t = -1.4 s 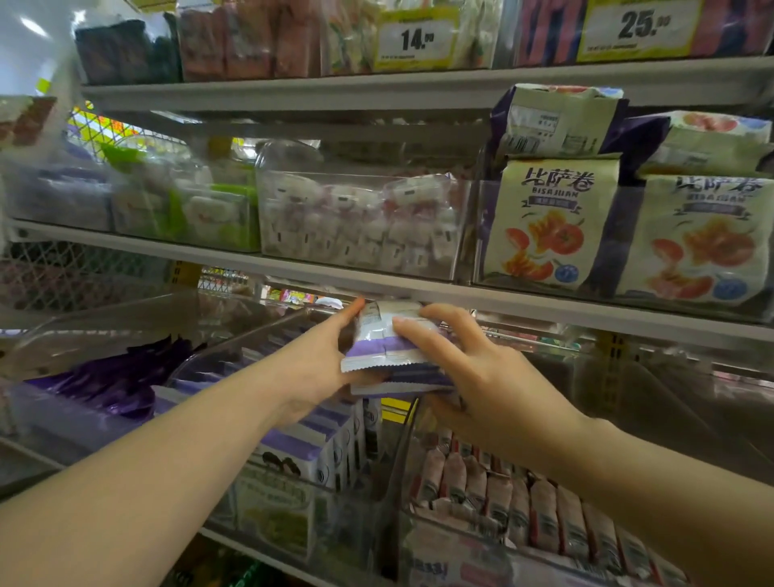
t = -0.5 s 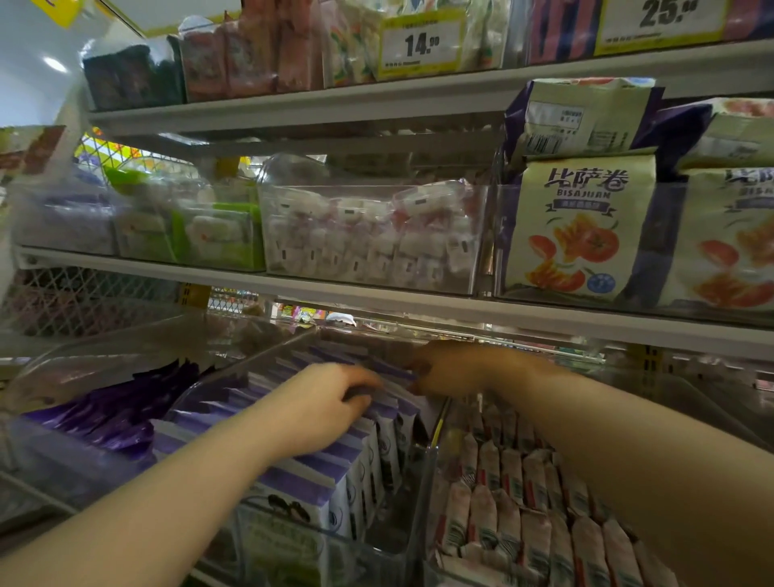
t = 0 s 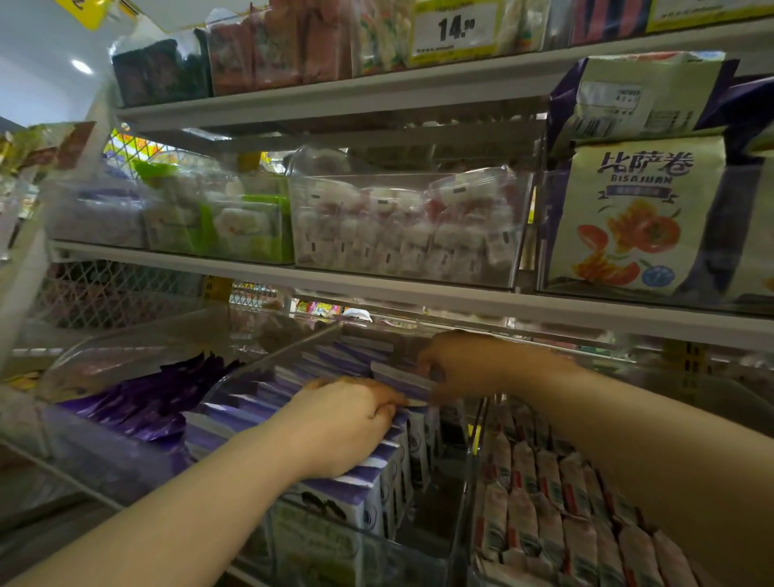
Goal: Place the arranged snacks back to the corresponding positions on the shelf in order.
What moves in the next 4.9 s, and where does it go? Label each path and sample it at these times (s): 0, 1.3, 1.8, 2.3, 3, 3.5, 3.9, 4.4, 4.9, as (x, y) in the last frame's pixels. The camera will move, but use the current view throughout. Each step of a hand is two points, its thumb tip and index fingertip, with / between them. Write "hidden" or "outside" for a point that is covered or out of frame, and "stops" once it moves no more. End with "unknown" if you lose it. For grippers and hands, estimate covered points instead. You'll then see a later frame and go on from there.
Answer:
purple and white seaweed roll packets: (405, 382) (397, 378) (378, 400) (378, 400) hidden hidden hidden hidden hidden
left hand: (392, 397)/(414, 390) (387, 403)/(405, 390) (376, 375)/(376, 392) (307, 460)/(334, 431) outside unknown
right hand: (421, 401)/(418, 379) (435, 390)/(436, 396) (416, 435)/(425, 434) (374, 417)/(379, 425) outside unknown

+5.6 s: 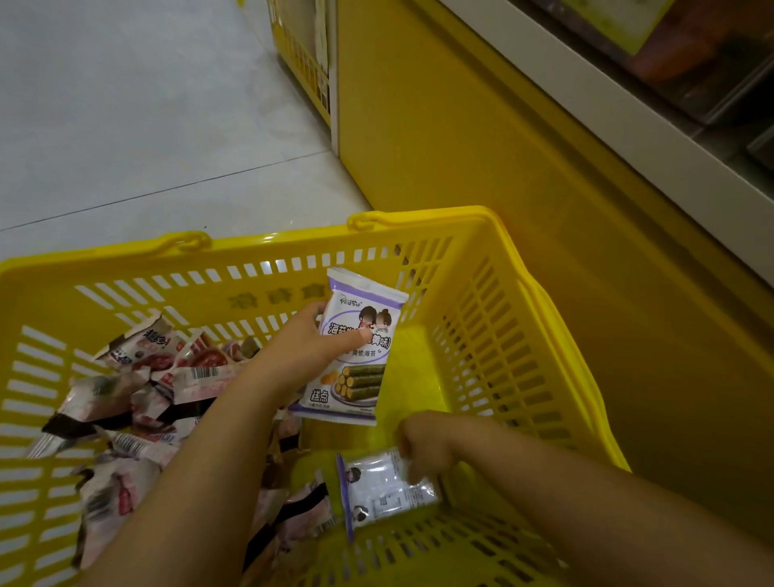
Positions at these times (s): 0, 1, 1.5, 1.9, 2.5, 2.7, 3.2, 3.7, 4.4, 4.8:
purple and white seaweed roll packet: (387, 487) outside hidden hidden hidden hidden hidden hidden hidden hidden
left hand: (371, 326)/(353, 306) (383, 320)/(364, 293) unknown
right hand: (406, 471)/(409, 444) (426, 414)/(434, 417) unknown

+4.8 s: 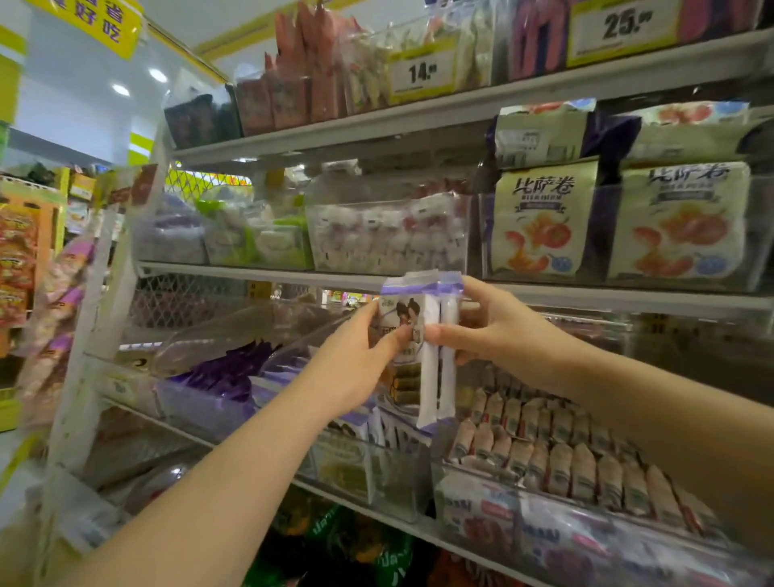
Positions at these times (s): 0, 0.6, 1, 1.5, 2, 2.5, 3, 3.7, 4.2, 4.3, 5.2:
stack of purple and white seaweed roll packets: (417, 347) (399, 363) (408, 426) (401, 457) stops
left hand: (413, 322)/(404, 301) (394, 320)/(418, 318) (393, 387)/(408, 363) (396, 443)/(411, 402) outside outside outside outside outside outside outside
right hand: (422, 334)/(413, 290) (404, 355)/(414, 293) (399, 419)/(399, 365) (409, 400)/(398, 356) outside outside outside outside outside outside outside

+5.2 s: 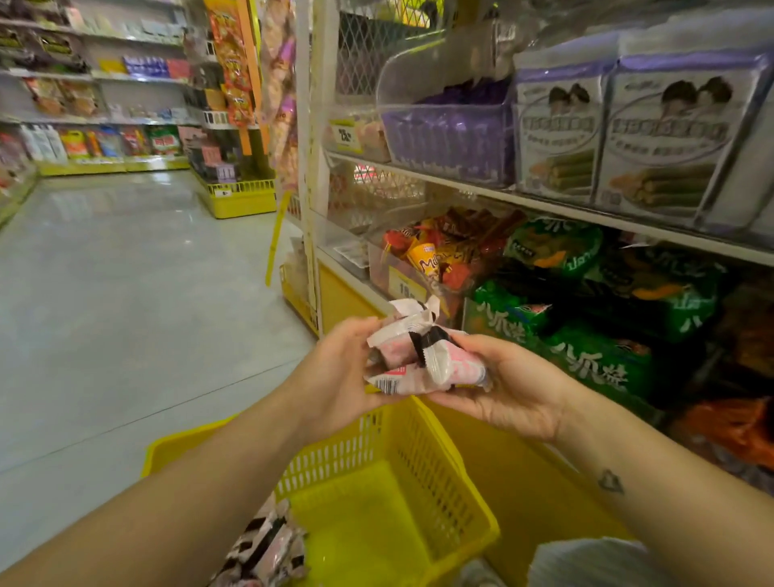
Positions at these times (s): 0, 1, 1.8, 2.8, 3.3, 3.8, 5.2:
small pink cookie packet: (452, 361) (450, 415) (459, 391) (434, 372) (459, 358) (450, 381) (432, 378)
small pink cookie packet: (402, 379) (399, 387) (410, 354) (404, 323) (456, 302) (404, 355) (414, 334)
small pink cookie packet: (402, 334) (382, 349) (351, 354) (373, 333) (369, 338) (375, 336) (369, 344)
left hand: (389, 324)/(415, 324) (393, 365)/(390, 352) (356, 365)/(347, 341) (403, 322)/(382, 311) (359, 330)/(347, 306) (381, 330)/(383, 302) (388, 323)/(389, 325)
right hand: (448, 343)/(415, 338) (431, 391)/(424, 363) (438, 364)/(432, 324) (424, 339)/(425, 296) (453, 332)/(463, 303) (439, 358)/(434, 331) (422, 343)/(420, 341)

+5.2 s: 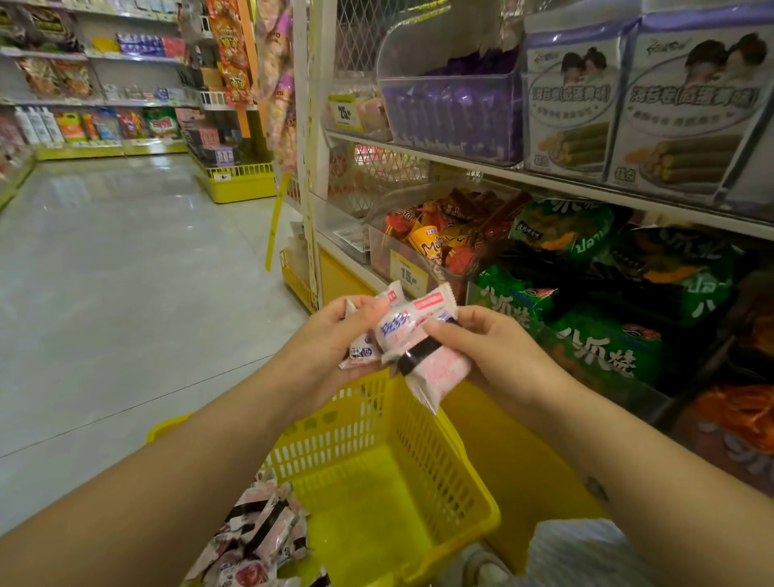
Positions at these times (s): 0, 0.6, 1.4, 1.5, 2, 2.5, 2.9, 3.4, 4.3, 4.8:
small pink cookie packet: (433, 364) (450, 296) (457, 300) (458, 308) (437, 325) (430, 341) (426, 350) (488, 302) hidden outside
small pink cookie packet: (415, 320) (398, 332) (380, 324) (378, 326) (378, 339) (370, 344) (390, 337) (474, 263) hidden outside
small pink cookie packet: (369, 329) (381, 315) (362, 303) (362, 305) (365, 327) (360, 330) (380, 322) (448, 246) hidden outside
left hand: (388, 308)/(389, 310) (401, 317)/(393, 308) (383, 312)/(376, 297) (381, 313)/(375, 299) (384, 319)/(380, 313) (374, 312)/(381, 316) (405, 316)/(410, 318) (484, 301)/(452, 222) unknown
right hand: (423, 328)/(421, 326) (429, 290)/(442, 282) (437, 314)/(461, 277) (456, 291)/(465, 269) (438, 314)/(430, 293) (443, 340)/(418, 307) (421, 335)/(429, 314) (503, 329)/(473, 277) unknown

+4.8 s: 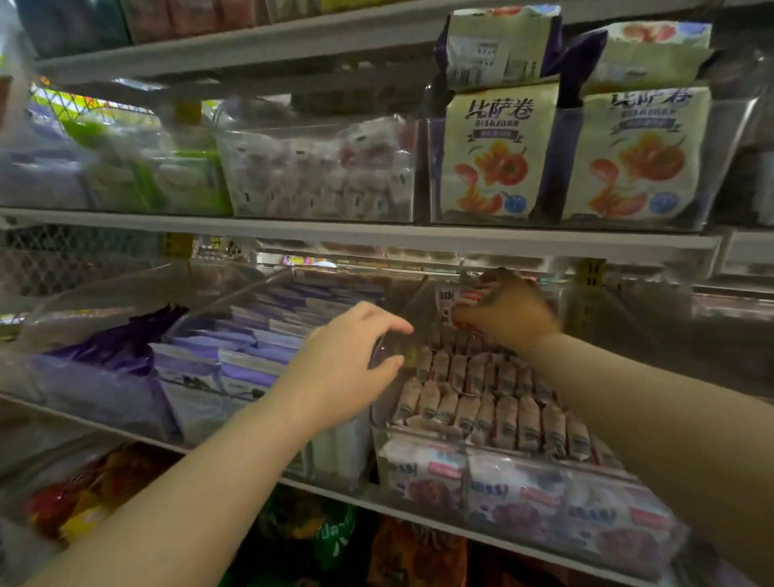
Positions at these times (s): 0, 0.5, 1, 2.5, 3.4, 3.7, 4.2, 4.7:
small pink cookie packet: (462, 309) (444, 325) (442, 317) (458, 320) (432, 318) (433, 316) (446, 330) hidden
small pink cookie packet: (458, 304) (435, 322) (432, 317) (444, 319) (427, 317) (429, 320) (433, 328) hidden
small pink cookie packet: (452, 300) (428, 321) (424, 316) (429, 317) (421, 316) (421, 319) (420, 327) hidden
left hand: (404, 354)/(416, 323) (407, 364)/(420, 334) (406, 367)/(418, 341) (402, 370)/(418, 346) (401, 372)/(415, 347) (403, 374)/(417, 349) (364, 402)/(378, 376) outside
right hand: (446, 308)/(467, 289) (435, 354)/(428, 297) (427, 331)/(434, 290) (444, 340)/(449, 292) (417, 335)/(416, 298) (425, 329)/(434, 295) (429, 341)/(421, 312) outside

